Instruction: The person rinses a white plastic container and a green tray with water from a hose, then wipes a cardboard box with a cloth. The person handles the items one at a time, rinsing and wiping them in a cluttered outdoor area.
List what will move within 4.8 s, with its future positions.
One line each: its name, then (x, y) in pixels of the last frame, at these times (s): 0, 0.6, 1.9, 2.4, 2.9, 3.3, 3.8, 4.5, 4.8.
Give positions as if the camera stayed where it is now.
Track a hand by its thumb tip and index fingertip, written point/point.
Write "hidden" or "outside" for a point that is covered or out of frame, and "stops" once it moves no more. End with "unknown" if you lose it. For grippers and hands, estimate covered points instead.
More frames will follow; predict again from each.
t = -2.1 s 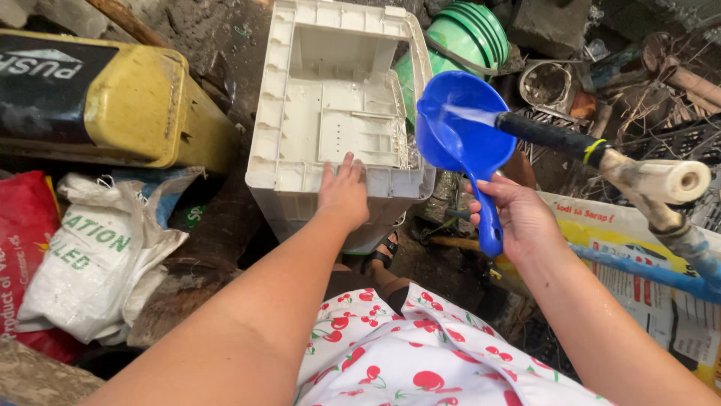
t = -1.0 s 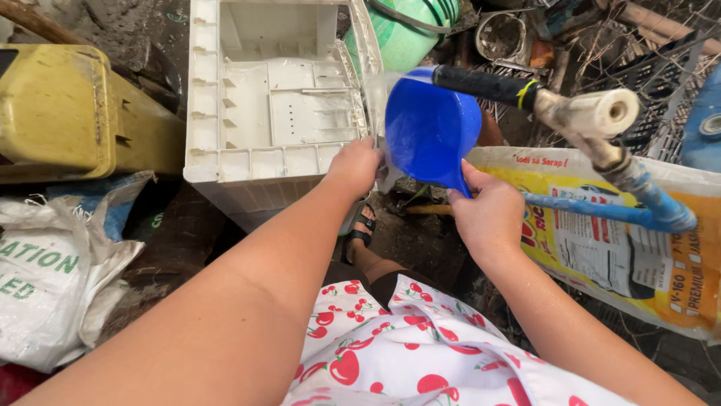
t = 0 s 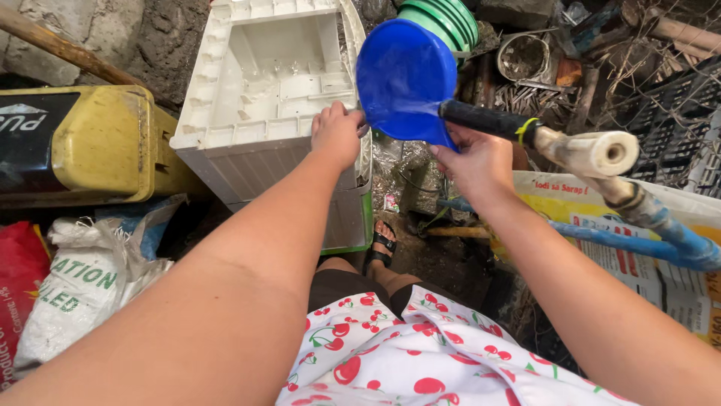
blue plastic water dipper: (408, 85) (416, 90) (419, 107) (332, 131) (315, 79) (393, 101) (407, 111) (395, 128) (409, 111)
white plastic dish cabinet with green top: (282, 107) (275, 116) (293, 118) (293, 128) (289, 121) (287, 121) (294, 135) (293, 135) (288, 131)
left hand: (357, 131)/(363, 121) (356, 134)/(364, 118) (377, 190)/(369, 166) (270, 170)/(239, 142) (255, 143)/(236, 115) (292, 186)/(277, 166) (284, 223)/(278, 204) (286, 215)/(276, 206) (289, 204)/(283, 195)
right hand: (432, 148)/(435, 123) (431, 144)/(436, 128) (441, 154)/(444, 144) (349, 185)/(356, 151) (329, 132)/(340, 119) (405, 147)/(407, 146) (409, 156)/(411, 161) (402, 165)/(401, 170) (417, 157)/(413, 160)

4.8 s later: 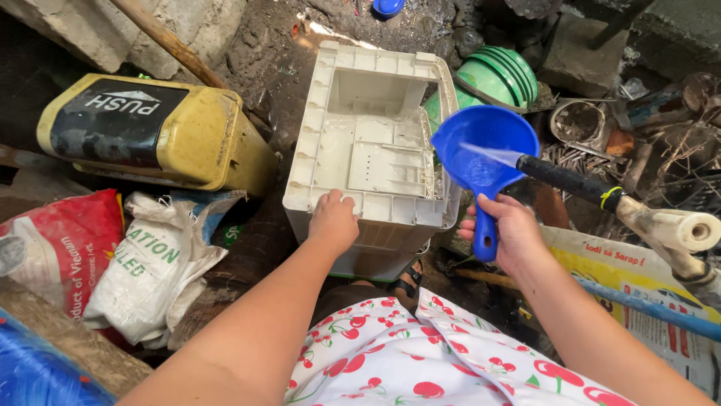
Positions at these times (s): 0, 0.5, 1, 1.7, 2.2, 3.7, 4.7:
blue plastic water dipper: (486, 158) (494, 158) (396, 142) (487, 162) (491, 152) (436, 152) (234, 56)
white plastic dish cabinet with green top: (370, 156) (366, 145) (358, 159) (367, 133) (355, 143) (368, 207) (368, 207)
left hand: (355, 219)/(349, 210) (386, 222)/(377, 195) (370, 214)/(380, 199) (358, 171)/(354, 164) (361, 184)/(358, 174) (440, 187)/(446, 191) (283, 120)/(232, 116)
right hand: (485, 199)/(480, 202) (483, 203)/(484, 207) (429, 207)/(434, 192) (496, 199)/(491, 204) (480, 190)/(474, 190) (628, 220)/(625, 182) (342, 181)/(336, 150)

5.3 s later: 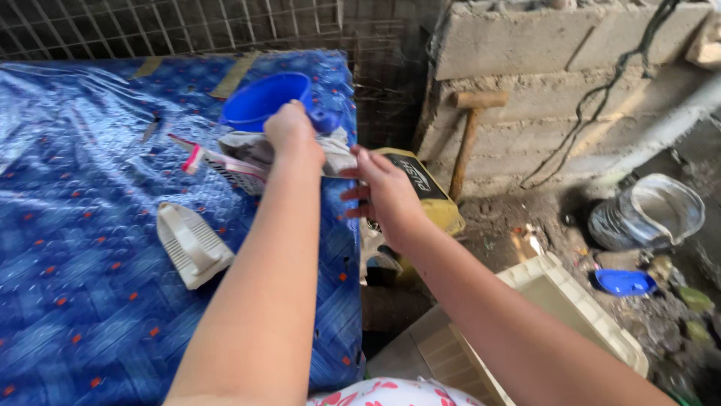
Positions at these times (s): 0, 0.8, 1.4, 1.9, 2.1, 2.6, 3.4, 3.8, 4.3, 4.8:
blue plastic water dipper: (268, 104) (310, 132) hidden hidden hidden hidden hidden hidden hidden hidden
white plastic dish cabinet with green top: (524, 333) (545, 325) (545, 321) (548, 321) (547, 322) (551, 302) (552, 311) (541, 315) (548, 315) (538, 326)
left hand: (297, 95)/(304, 102) (485, 324)/(471, 310) (468, 324)/(445, 290) (476, 321)/(462, 284) (485, 316)/(473, 278) (518, 301)/(532, 263) (481, 317)/(474, 280) (476, 353)/(465, 310) (488, 348)/(482, 304) (480, 334)/(463, 303)
right hand: (364, 160)/(351, 157) (500, 390)/(501, 382) (569, 331)/(580, 319) (590, 320)/(605, 308) (598, 320)/(614, 307) (592, 307)/(610, 290) (584, 369)/(598, 369) (619, 353)/(633, 351) (578, 377)/(591, 403) outside/(526, 395)

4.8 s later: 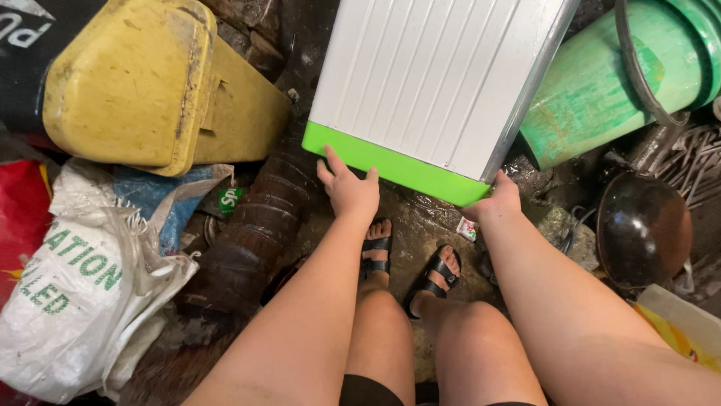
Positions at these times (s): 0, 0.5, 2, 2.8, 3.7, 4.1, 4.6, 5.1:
white plastic dish cabinet with green top: (434, 85) (395, 87) (402, 135) (368, 103) (426, 101) (437, 98) (505, 80) (464, 55)
left hand: (374, 170)/(321, 149) (358, 117)/(364, 125) outside (442, 268)/(416, 183) (454, 178)/(479, 117) (467, 213)/(498, 159) (610, 214)/(597, 207) (639, 146)/(646, 140)
right hand: (500, 174)/(476, 167) (487, 126)/(488, 151) (497, 195)/(550, 167) (457, 145)/(462, 145) (516, 164)/(518, 145) (590, 358)/(570, 337) unknown

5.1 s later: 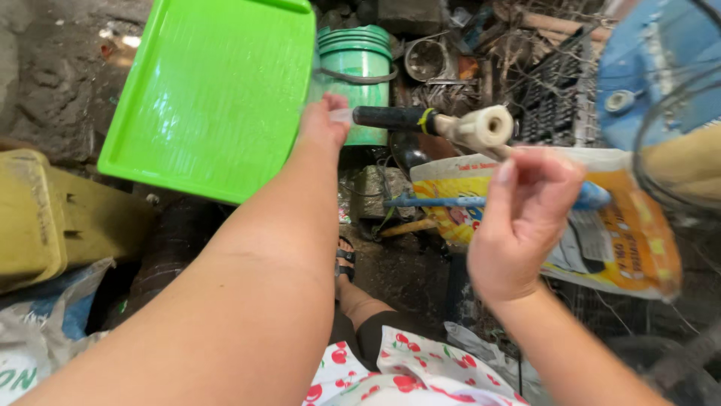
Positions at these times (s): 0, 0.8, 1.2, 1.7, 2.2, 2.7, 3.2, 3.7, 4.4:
white plastic dish cabinet with green top: (214, 96) (223, 119) (219, 131) (204, 139) (185, 129) (178, 126) (187, 134) (181, 129) (178, 138)
left hand: (328, 99)/(331, 95) (269, 196)/(254, 189) (281, 174)/(269, 168) (257, 154)/(260, 151) (185, 137)/(190, 127) (177, 140)/(187, 131) (192, 166)/(202, 159) (178, 170)/(195, 159) (176, 167)/(189, 155)
right hand: (487, 164)/(501, 153) (333, 83)/(318, 83) (335, 78)/(312, 81) (318, 93)/(292, 110) (313, 100)/(287, 108) (294, 111)/(274, 122) (338, 107)/(324, 86) (322, 95)/(293, 99) (343, 83)/(312, 78)

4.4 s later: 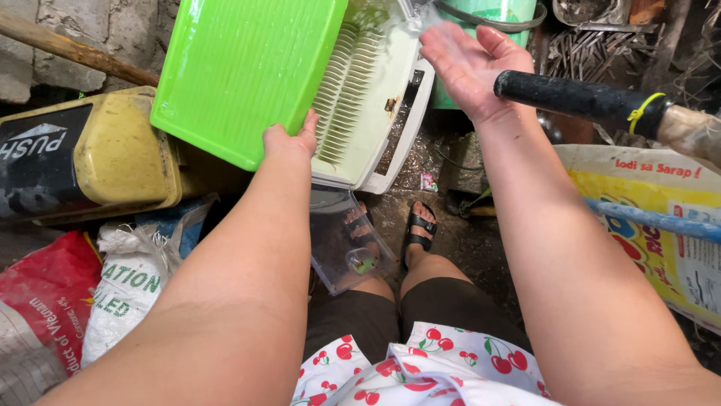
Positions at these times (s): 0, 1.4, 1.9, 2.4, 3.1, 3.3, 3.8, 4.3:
white plastic dish cabinet with green top: (282, 88) (281, 94) (282, 73) (280, 68) (281, 68) (279, 61) (290, 43) (294, 50)
left hand: (277, 119)/(290, 106) (282, 117)/(295, 102) (289, 93)/(307, 81) (301, 101)/(308, 112) (342, 182)/(315, 193) (365, 164)/(322, 161) (433, 112)/(432, 100) (459, 78)/(458, 75)
right hand: (484, 35)/(442, 26) (460, 56)/(424, 83) (483, 26)/(443, 30) (473, 38)/(429, 49) (461, 116)/(444, 114) (472, 154)/(451, 142) outside (715, 204)/outside

